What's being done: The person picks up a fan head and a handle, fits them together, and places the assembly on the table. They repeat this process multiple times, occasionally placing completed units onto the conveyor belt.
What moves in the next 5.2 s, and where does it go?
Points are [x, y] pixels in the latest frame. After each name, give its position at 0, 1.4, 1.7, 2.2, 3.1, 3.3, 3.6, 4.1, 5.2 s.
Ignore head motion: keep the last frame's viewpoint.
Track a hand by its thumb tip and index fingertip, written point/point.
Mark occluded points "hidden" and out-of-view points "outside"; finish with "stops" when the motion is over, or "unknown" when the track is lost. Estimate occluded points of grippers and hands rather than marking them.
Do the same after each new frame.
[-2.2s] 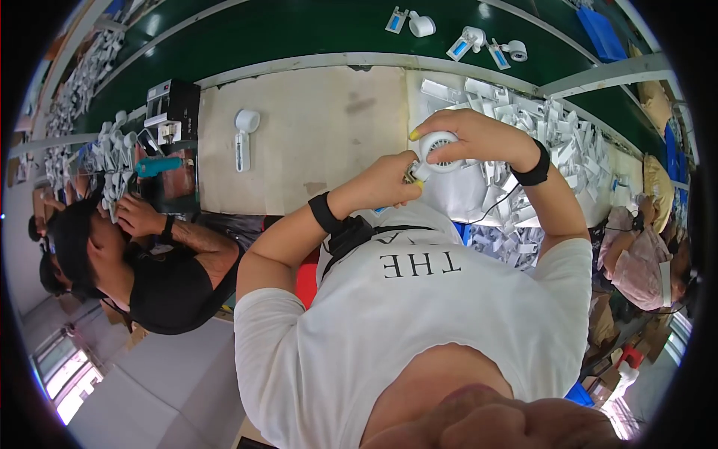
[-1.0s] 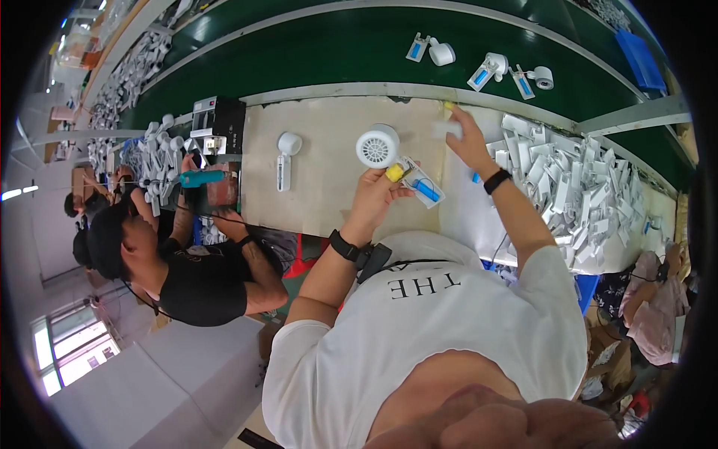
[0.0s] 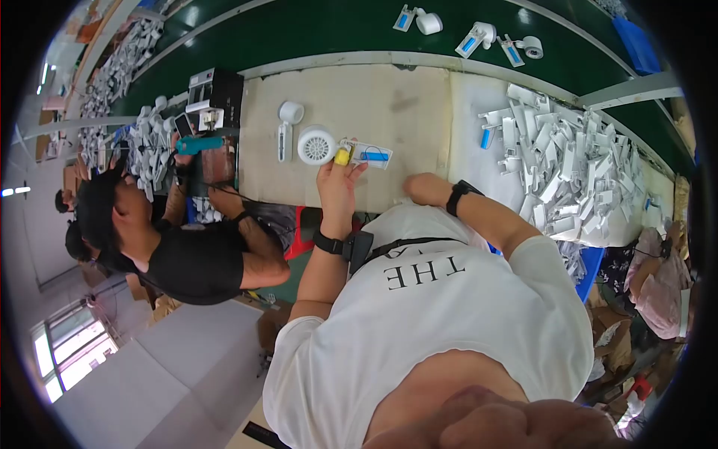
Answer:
white handheld fan with blue battery: [334, 149] [381, 125] [391, 113] [387, 102] [309, 135] stops
white handheld fan with blue battery: [420, 20] [420, 20] [420, 20] [420, 20] [371, 26] [396, 60] [457, 125] [500, 166] [449, 125]
white plastic handle cover: hidden [420, 136] [427, 130] [424, 124] [310, 157] [310, 151] stops
left hand: [340, 151]/[343, 140] [396, 129]/[394, 117] [399, 115]/[404, 103] [395, 106]/[402, 98] [332, 123]/[332, 118] [348, 88]/[374, 87] [440, 133]/[473, 165] [463, 184]/[479, 155] [402, 153]/[395, 145]
right hand: [414, 193]/[413, 190] [418, 142]/[422, 110] [440, 147]/[433, 139] [428, 140]/[436, 141] [397, 49]/[385, 26] [442, 78]/[414, 62] [492, 125]/[481, 113] [525, 164]/[530, 140] [440, 117]/[435, 95]

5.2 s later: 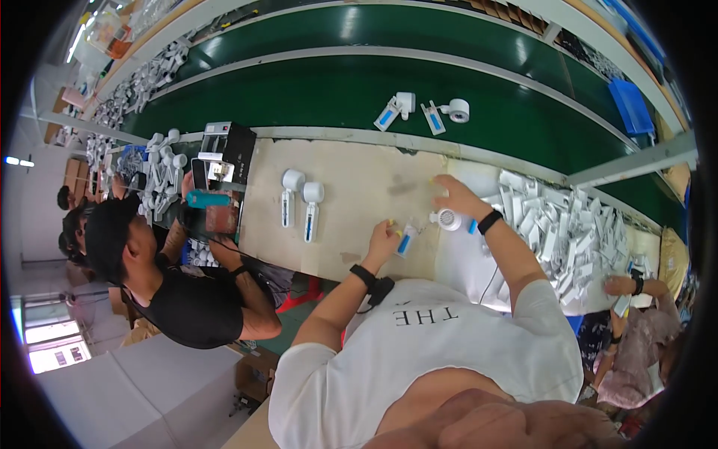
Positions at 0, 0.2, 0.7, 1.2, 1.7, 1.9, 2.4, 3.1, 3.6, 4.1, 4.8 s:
white handheld fan with blue battery: [396, 108] [396, 108] [402, 130] [440, 203] [447, 249] [447, 246] [462, 244] [449, 250] [429, 269] [419, 227] [398, 218]
left hand: [396, 232]/[391, 224] [385, 240]/[382, 233] [372, 220]/[378, 217] [418, 223]/[422, 203] [417, 238]/[434, 233] [417, 235]/[433, 233] [434, 252]/[438, 246] [435, 275]/[431, 259] [420, 276]/[422, 278] [413, 234]/[425, 232] [407, 224]/[412, 215]
right hand: [435, 203]/[433, 181] [424, 136]/[414, 117] [418, 131]/[402, 117] [463, 203]/[447, 176] [485, 240]/[459, 208] [458, 267]/[485, 211] [483, 248]/[490, 227] [466, 260]/[454, 227] [461, 255]/[452, 242] [525, 230]/[522, 215] [443, 263]/[446, 228]

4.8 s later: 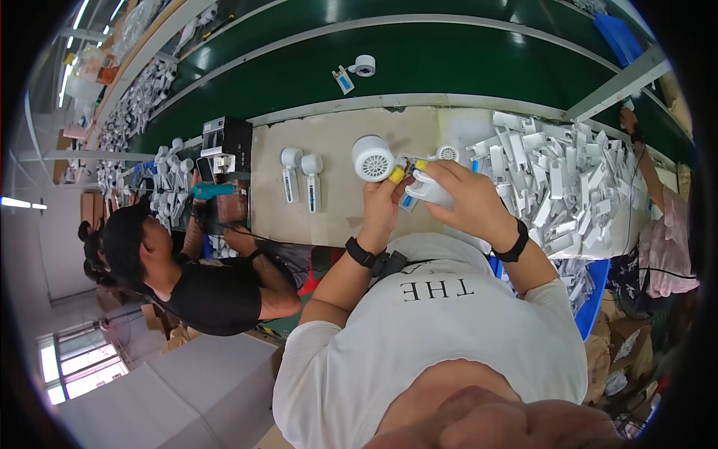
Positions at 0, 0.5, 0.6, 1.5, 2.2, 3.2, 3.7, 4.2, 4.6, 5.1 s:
white handheld fan with blue battery: [387, 167] [384, 175] [387, 176] [370, 166] [367, 154] [364, 163] [362, 158] [373, 162] stops
white plastic handle cover: [432, 190] [421, 186] [422, 189] [398, 177] [398, 170] [398, 162] [397, 163] [390, 164] [389, 159] [388, 165]
left hand: [396, 171]/[401, 161] [390, 179]/[397, 167] [391, 180]/[397, 168] [387, 171]/[383, 155] [373, 156]/[373, 144] [370, 158]/[374, 144] [364, 156]/[373, 142] [363, 159]/[381, 149] [364, 163]/[383, 153] [362, 160]/[379, 150]
right hand: [437, 202]/[430, 162] [430, 200]/[423, 158] [428, 201]/[420, 160] [394, 196]/[404, 153] [405, 187]/[411, 188] [411, 169]/[418, 171] [407, 173]/[414, 166] [403, 189]/[413, 158] [403, 175]/[405, 177] [399, 191]/[400, 179]

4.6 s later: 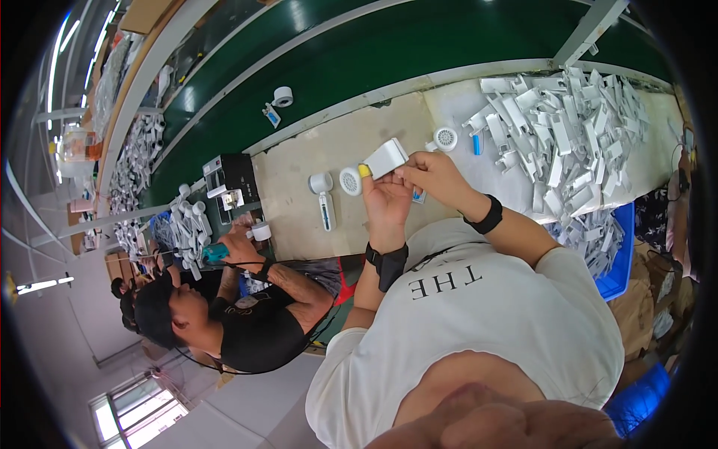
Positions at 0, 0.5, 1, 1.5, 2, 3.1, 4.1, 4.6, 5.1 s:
white handheld fan with blue battery: [370, 167] [366, 170] [365, 173] [366, 183] [372, 176] [345, 196] stops
white handheld fan with blue battery: [278, 104] [278, 104] [278, 104] [278, 104] [278, 104] [250, 117] [255, 129] [248, 130] [276, 86]
white plastic handle cover: [385, 158] [385, 165] [399, 163] [409, 170] [411, 175] hidden [344, 216] stops
left hand: [362, 168]/[378, 154] [358, 167]/[373, 151] [363, 171]/[369, 148] [375, 180]/[372, 155] [378, 171]/[379, 154] [279, 108]/[276, 97] [299, 140]/[296, 137] [269, 125]/[263, 112] [287, 84]/[278, 82]
right hand: [401, 173]/[405, 173] [400, 191]/[400, 177] [419, 171]/[413, 140] [430, 173]/[422, 164] [426, 175]/[434, 177] [445, 176]/[444, 163] [441, 157]/[438, 155] [454, 158]/[452, 158] [444, 143]/[443, 141]

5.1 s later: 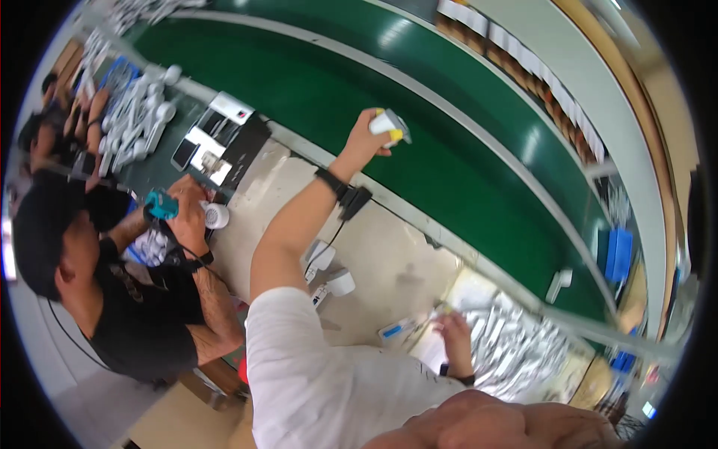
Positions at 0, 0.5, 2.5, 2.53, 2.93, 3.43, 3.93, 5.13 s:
white handheld fan with blue battery: [389, 127] [462, 338] [469, 397] [470, 397] [473, 391] [466, 397] [467, 398] [461, 390]
left hand: [393, 131]/[384, 114] [445, 332]/[455, 299] [442, 384]/[447, 374] [442, 384]/[446, 373] [449, 374]/[452, 367] [449, 383]/[452, 377] [448, 388]/[452, 382] [424, 381]/[431, 365]
right hand: [449, 318]/[445, 310] [473, 352]/[467, 317] [460, 378]/[498, 380] [460, 378]/[498, 380] [459, 381]/[502, 369] [471, 369]/[495, 380] [479, 368]/[492, 383] [455, 384]/[466, 359]

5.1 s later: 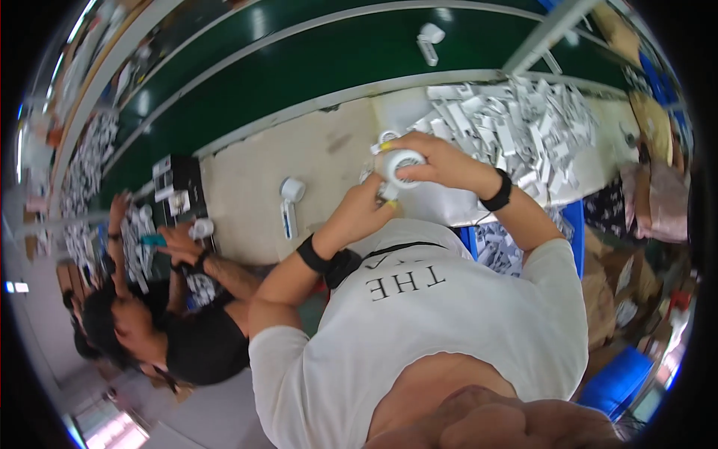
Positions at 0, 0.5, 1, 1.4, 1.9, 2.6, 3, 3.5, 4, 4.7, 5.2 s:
white handheld fan with blue battery: [397, 174] [346, 163] [337, 153] [339, 164] [335, 165] [336, 164] [360, 168] [386, 163] [395, 163] [389, 157] [390, 163]
white plastic handle cover: hidden hidden [445, 120] [418, 182] [418, 186] [400, 194] [421, 147] [426, 163] [423, 173] [410, 183] [417, 182]
left hand: [389, 204]/[387, 187] [346, 170]/[358, 166] [342, 160]/[346, 147] [342, 167]/[350, 156] [331, 172]/[345, 158] [343, 173]/[347, 156] [364, 176]/[369, 164] [377, 188]/[385, 179] [379, 184]/[390, 178] [376, 178]/[381, 174] [380, 187]/[381, 183]
right hand: [402, 178]/[388, 149] [442, 128]/[447, 128] [439, 135]/[442, 112] [429, 186]/[431, 179] [427, 190]/[413, 179] [401, 189]/[389, 172] [401, 167]/[395, 134] [410, 155]/[395, 125] [429, 155]/[398, 128] [427, 147]/[393, 144] [422, 161]/[402, 131]

